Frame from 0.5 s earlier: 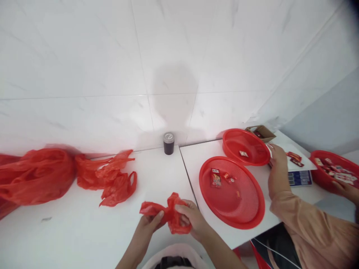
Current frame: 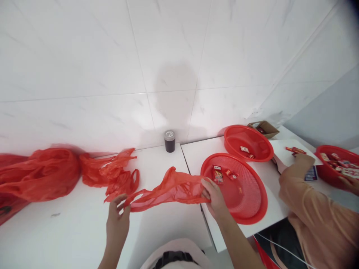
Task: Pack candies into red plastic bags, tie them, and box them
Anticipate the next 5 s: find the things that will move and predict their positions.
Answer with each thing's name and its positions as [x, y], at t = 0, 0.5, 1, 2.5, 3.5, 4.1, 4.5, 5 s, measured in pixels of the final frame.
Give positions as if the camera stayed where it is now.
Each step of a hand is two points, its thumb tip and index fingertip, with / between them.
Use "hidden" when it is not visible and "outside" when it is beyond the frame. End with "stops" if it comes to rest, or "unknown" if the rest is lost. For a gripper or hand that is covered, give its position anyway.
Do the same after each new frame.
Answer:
small red plastic bag: [171, 190] [179, 209] [151, 167] [145, 211] [153, 218] [142, 221] [146, 233] [140, 224]
handful of wrapped candies: [219, 175] [219, 175] [219, 175] [200, 169] [153, 204] [143, 221] stops
small red wrapped candies: [240, 190] [240, 190] [240, 190] [240, 190] [240, 190] [213, 187] [213, 180] [208, 182]
left hand: [129, 202]/[125, 196] [157, 215]/[163, 205] [128, 194]/[122, 193] [132, 222]/[135, 213] [153, 234]/[146, 206] [129, 231]/[106, 217] [123, 254]/[117, 245] [114, 243]/[116, 239]
right hand: [202, 180]/[208, 191] [172, 215]/[180, 222] [201, 180]/[207, 187] [199, 170]/[200, 164] [152, 216]/[147, 202] [206, 198]/[203, 184] [212, 183]/[207, 177] [207, 187]/[204, 182]

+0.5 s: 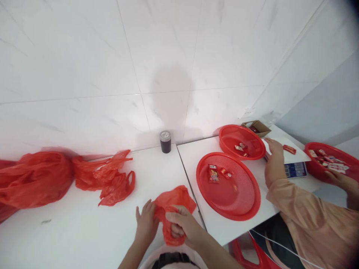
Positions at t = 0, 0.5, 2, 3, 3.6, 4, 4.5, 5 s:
small red plastic bag: [175, 209] [146, 168] [141, 212] [149, 219] [138, 223] [142, 234] [135, 226] [128, 228]
handful of wrapped candies: [214, 174] [214, 174] [197, 169] [150, 205] [139, 223] stops
small red wrapped candies: [235, 188] [235, 188] [235, 188] [235, 188] [209, 186] [210, 179] [204, 182] [132, 232]
left hand: [153, 216]/[160, 206] [122, 196]/[117, 194] [127, 223]/[130, 214] [148, 235]/[142, 207] [125, 232]/[101, 220] [118, 256]/[112, 249] [109, 245]/[111, 241] [100, 240]/[102, 234]
right hand: [167, 214]/[176, 221] [196, 179]/[201, 185] [195, 170]/[197, 164] [148, 217]/[143, 203] [202, 197]/[200, 183] [208, 183]/[204, 176] [203, 186]/[201, 182] [140, 216]/[136, 205]

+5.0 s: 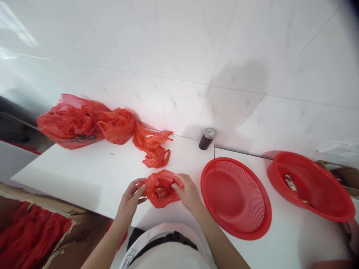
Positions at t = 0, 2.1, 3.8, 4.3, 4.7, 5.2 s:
small red plastic bag: [162, 188] [165, 216] [167, 211] [131, 198] [108, 190] [85, 182]
red plastic mesh basket: [236, 198] [236, 198] [236, 198] [236, 198] [235, 196] [246, 173]
left hand: [146, 183]/[146, 180] [173, 201]/[177, 209] [148, 211]/[155, 210] unknown
right hand: [172, 185]/[172, 175] [178, 213]/[172, 201] [199, 188]/[197, 195] [188, 200]/[186, 202] [203, 216]/[201, 216] [205, 195]/[203, 193]

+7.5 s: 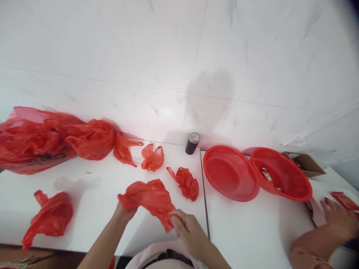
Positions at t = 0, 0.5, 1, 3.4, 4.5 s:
small red plastic bag: [150, 199] [161, 212] [165, 217] [164, 223] [164, 212]
red plastic mesh basket: [281, 174] [281, 174] [281, 174] [181, 176] [224, 186]
left hand: [139, 186]/[141, 189] [140, 212]/[141, 199] [153, 210]/[157, 201] [153, 206]/[155, 211] [157, 207]/[162, 203]
right hand: [174, 219]/[169, 222] [190, 209]/[180, 200] [179, 224]/[165, 212] [208, 208]/[203, 205] [171, 206]/[167, 208]

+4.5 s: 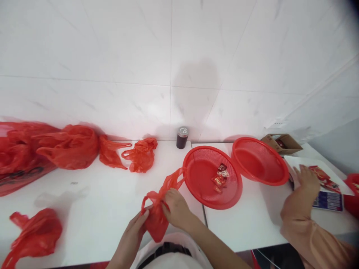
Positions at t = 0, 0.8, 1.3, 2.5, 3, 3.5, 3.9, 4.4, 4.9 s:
small red plastic bag: [160, 211] [170, 219] [173, 214] [163, 219] [168, 217] [167, 215] [169, 215] [168, 216] [166, 217]
handful of wrapped candies: [221, 176] [217, 177] hidden [171, 206] [169, 211] stops
small red wrapped candies: [218, 189] [218, 189] [218, 189] [218, 189] [214, 186] [210, 184] [210, 174] [203, 170] [175, 212]
left hand: [148, 208]/[155, 203] [153, 217]/[150, 214] [152, 203]/[154, 203] [142, 223]/[145, 216] [142, 224]/[147, 208] [143, 219]/[145, 206] [146, 213]/[145, 206] [144, 209]/[148, 208] [146, 206]/[142, 199]
right hand: [164, 204]/[160, 207] [221, 189]/[213, 168] unknown

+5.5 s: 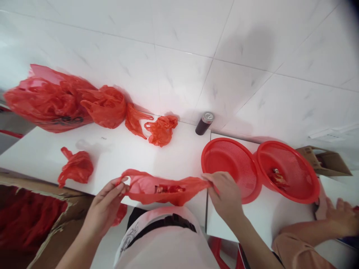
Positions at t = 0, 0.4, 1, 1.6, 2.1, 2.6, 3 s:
small red plastic bag: [164, 189] [162, 182] [165, 207] [165, 210] [160, 216] [170, 196] [167, 200]
left hand: [125, 186]/[126, 183] [125, 186]/[125, 184] [170, 212]/[172, 212] [168, 214]/[172, 220] [158, 210]/[167, 196] [147, 222]/[160, 217] [151, 204]/[158, 192]
right hand: [207, 185]/[199, 180] [202, 180]/[198, 177] [165, 209]/[155, 200] [168, 209]/[160, 199] [166, 205]/[166, 214] [185, 187]/[189, 188] [180, 196]/[186, 196]

